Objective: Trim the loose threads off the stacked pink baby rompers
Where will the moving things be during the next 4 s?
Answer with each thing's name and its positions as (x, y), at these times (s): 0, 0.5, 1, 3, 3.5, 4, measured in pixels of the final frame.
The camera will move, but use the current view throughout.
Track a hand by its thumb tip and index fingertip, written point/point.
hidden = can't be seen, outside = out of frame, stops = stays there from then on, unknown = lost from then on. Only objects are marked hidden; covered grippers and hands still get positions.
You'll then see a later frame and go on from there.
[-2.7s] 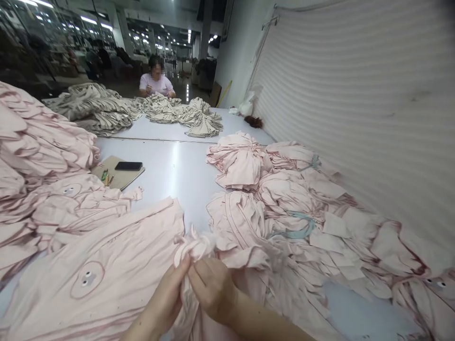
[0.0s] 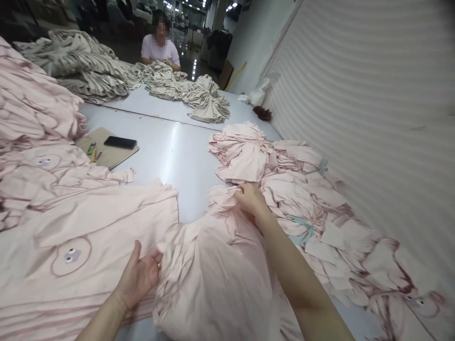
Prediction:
pink baby romper: (217, 275) (208, 317) (153, 325) hidden (62, 287) (62, 287)
left hand: (153, 242)/(169, 254) (183, 289)/(183, 285) unknown
right hand: (238, 190)/(234, 192) (178, 321)/(163, 304) (256, 297)/(239, 304) unknown

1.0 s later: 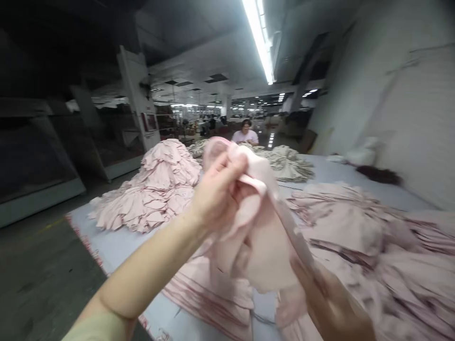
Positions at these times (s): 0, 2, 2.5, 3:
pink baby romper: (252, 223) hidden (200, 235) (200, 235)

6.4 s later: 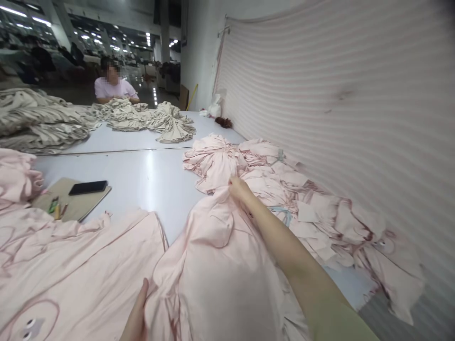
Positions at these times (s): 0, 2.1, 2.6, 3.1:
pink baby romper: (213, 270) (110, 262) (134, 229) (134, 229)
pink baby romper: hidden (234, 255) (232, 256) (244, 270)
right hand: (231, 184)/(227, 184) (180, 263)/(179, 255) (203, 231)/(199, 227) (257, 167)/(254, 168)

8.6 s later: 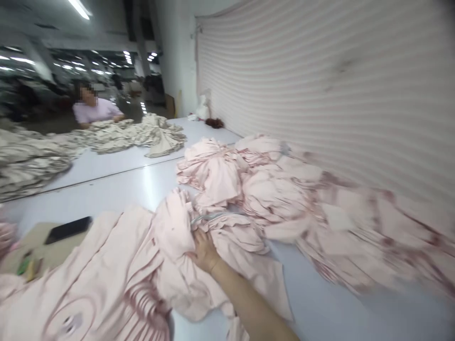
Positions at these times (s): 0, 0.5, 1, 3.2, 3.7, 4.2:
small bundle of pink garments: (210, 251) (195, 225) (180, 199) stops
grey-blue fabric tie strip: hidden hidden hidden hidden (310, 303) outside

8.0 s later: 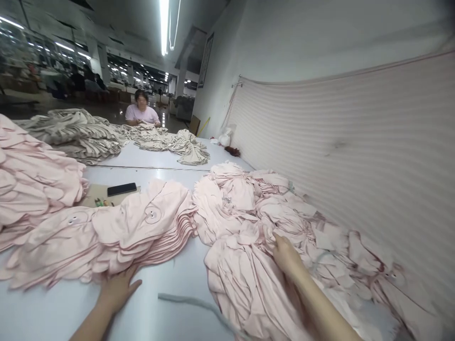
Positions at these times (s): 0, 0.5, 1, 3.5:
pink baby romper: (252, 275) (261, 335) (263, 339) (158, 340)
left hand: (138, 280)/(139, 265) (178, 311)/(182, 264) outside outside/(178, 302)
right hand: (273, 248)/(268, 238) outside (302, 202)/(297, 205) (241, 268)/(237, 264)

